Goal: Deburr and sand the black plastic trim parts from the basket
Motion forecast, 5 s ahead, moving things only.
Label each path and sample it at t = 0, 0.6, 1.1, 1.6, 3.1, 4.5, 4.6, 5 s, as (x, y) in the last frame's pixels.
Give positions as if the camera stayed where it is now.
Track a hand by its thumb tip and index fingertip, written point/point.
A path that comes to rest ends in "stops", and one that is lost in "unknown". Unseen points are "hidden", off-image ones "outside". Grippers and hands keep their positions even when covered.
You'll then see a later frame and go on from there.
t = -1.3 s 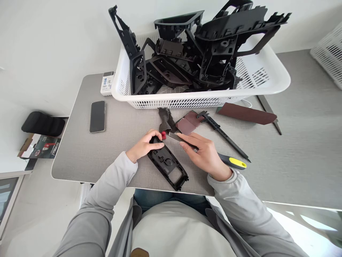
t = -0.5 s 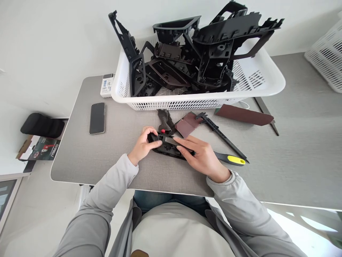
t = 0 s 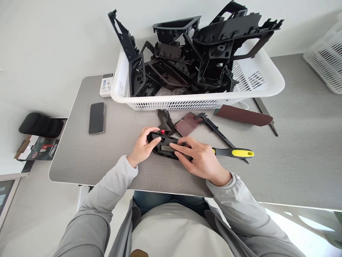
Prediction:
black plastic trim panel: (169, 147) (169, 147) (175, 153) (183, 159) (165, 170) (159, 161) (159, 163) (183, 173)
flat file with black and yellow handle: (207, 151) (214, 149) (231, 157) (215, 214) (198, 213) (264, 228) (271, 230) (211, 216)
left hand: (161, 137)/(159, 130) (162, 137)/(160, 130) (167, 146)/(160, 130) (149, 157)/(142, 148) (162, 188)/(122, 161) (172, 178)/(168, 165) (174, 180)/(166, 165) (179, 196)/(159, 174)
right hand: (178, 150)/(169, 145) (178, 148)/(170, 144) (195, 144)/(187, 134) (201, 207)/(186, 188) (198, 192)/(182, 180) (197, 192)/(179, 177) (198, 192)/(182, 176) (208, 199)/(189, 175)

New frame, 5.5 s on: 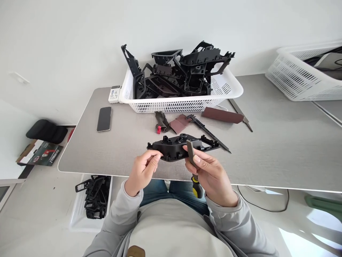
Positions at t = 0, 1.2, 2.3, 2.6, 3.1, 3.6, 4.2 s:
black plastic trim panel: (179, 147) (178, 149) (174, 146) (159, 138) (152, 137) (155, 138) (174, 149)
flat file with black and yellow handle: (194, 170) (193, 172) (185, 172) (188, 176) (184, 181) (183, 179) (193, 176)
left hand: (159, 155)/(162, 158) (156, 157)/(159, 159) (162, 154)/(161, 154) (153, 155)/(157, 149) (156, 160)/(158, 152) (153, 158)/(156, 152) (156, 156)/(152, 156)
right hand: (192, 154)/(182, 148) (189, 156)/(181, 149) (182, 155)/(176, 148) (180, 162)/(170, 151) (172, 166)/(162, 154) (171, 168)/(160, 156) (185, 163)/(177, 150)

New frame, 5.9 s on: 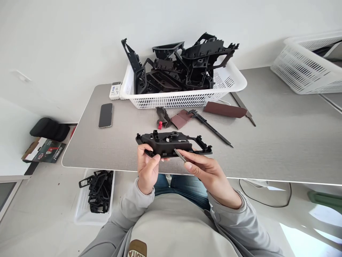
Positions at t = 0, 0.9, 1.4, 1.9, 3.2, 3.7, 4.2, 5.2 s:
black plastic trim panel: (172, 144) (159, 140) (166, 142) (165, 140) (146, 141) (144, 141) stops
flat file with black and yellow handle: (194, 170) (203, 170) (197, 168) (200, 166) (194, 174) (210, 168) stops
left hand: (159, 154)/(151, 151) (160, 160)/(157, 155) (158, 154)/(150, 152) (152, 148)/(143, 146) (153, 146)/(156, 145) (156, 150)/(159, 147) (159, 151)/(161, 148) (159, 151)/(161, 148)
right hand: (183, 162)/(176, 150) (180, 166)/(166, 156) (186, 163)/(174, 152) (197, 152)/(184, 140) (181, 166)/(169, 153) (181, 159)/(170, 152) stops

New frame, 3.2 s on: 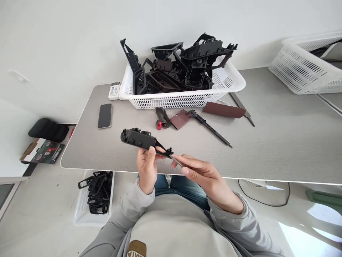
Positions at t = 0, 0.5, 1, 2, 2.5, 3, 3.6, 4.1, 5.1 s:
black plastic trim panel: (145, 141) (144, 141) (142, 141) (142, 142) (143, 142) (160, 140) (160, 138) stops
flat file with black and yellow handle: (193, 175) (210, 169) (213, 170) (211, 169) (210, 167) (197, 162) (194, 161) (195, 161) (196, 163)
left hand: (153, 147)/(155, 146) (155, 151)/(159, 147) (158, 152)/(161, 149) (158, 152)/(160, 149) (159, 152)/(162, 151) (165, 150)/(167, 152) (171, 152)/(170, 157) stops
right hand: (181, 167)/(169, 154) (180, 160)/(169, 152) (181, 157)/(171, 150) (179, 158)/(169, 151) (182, 154)/(175, 143) (178, 157)/(169, 159) (176, 159)/(176, 167) (177, 159)/(178, 166) (178, 159)/(175, 165)

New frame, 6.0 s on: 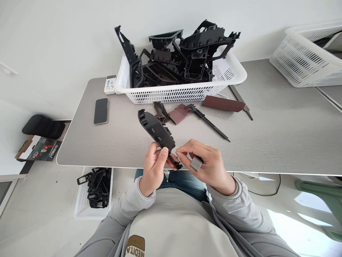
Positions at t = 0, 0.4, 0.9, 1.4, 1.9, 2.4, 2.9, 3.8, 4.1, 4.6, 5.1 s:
black plastic trim panel: (159, 136) (156, 138) (147, 140) (146, 143) (136, 155) (136, 154) (137, 152) (150, 140) (150, 141) (147, 141) (142, 140)
flat file with black and yellow handle: (200, 161) (213, 165) (205, 156) (201, 154) (206, 160) (210, 163) (208, 166) (193, 165) (193, 164) (198, 162) (218, 159)
left hand: (167, 147)/(168, 148) (170, 150)/(162, 142) (165, 146)/(164, 143) (167, 148)/(168, 145) (159, 153)/(159, 137) (159, 154)/(160, 137) (159, 152)/(161, 138) (161, 145)/(159, 142) (166, 147)/(161, 144) (166, 144)/(162, 146) (163, 144)/(163, 146)
right hand: (179, 152)/(179, 159) (188, 152)/(181, 151) (179, 152)/(180, 137) (178, 150)/(174, 142) (178, 149)/(175, 149) (174, 150)/(171, 148) (173, 152)/(171, 151) (188, 144)/(173, 146) (182, 149)/(172, 147) (178, 151)/(168, 143) (176, 152)/(171, 144)

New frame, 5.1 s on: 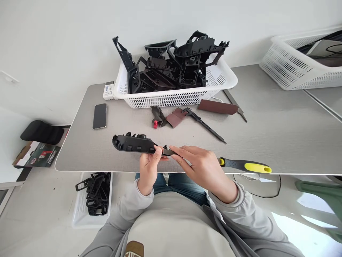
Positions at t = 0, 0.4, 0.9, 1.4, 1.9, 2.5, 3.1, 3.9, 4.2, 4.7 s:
black plastic trim panel: (140, 144) (139, 144) (140, 141) (153, 143) (156, 142) (154, 142) (149, 142) (164, 166) (168, 172) (165, 159)
flat file with black and yellow handle: (214, 161) (217, 161) (220, 161) (194, 159) (189, 160) (190, 159) (208, 158) (215, 203) (222, 211) (208, 207)
left hand: (161, 147)/(161, 149) (161, 147)/(161, 149) (162, 148)/(160, 149) (162, 147)/(164, 156) (165, 148)/(165, 157) (161, 147)/(163, 156) (150, 146)/(155, 145) (189, 188)/(173, 168) (193, 195)/(179, 172) (177, 170)/(169, 161)
right hand: (173, 155)/(168, 147) (175, 153)/(170, 146) (177, 150)/(173, 143) (175, 159)/(167, 161) (174, 164)/(168, 167) (177, 162)/(171, 163) (178, 153)/(177, 151) (186, 188)/(175, 174) (190, 198)/(178, 179) (201, 182)/(186, 174)

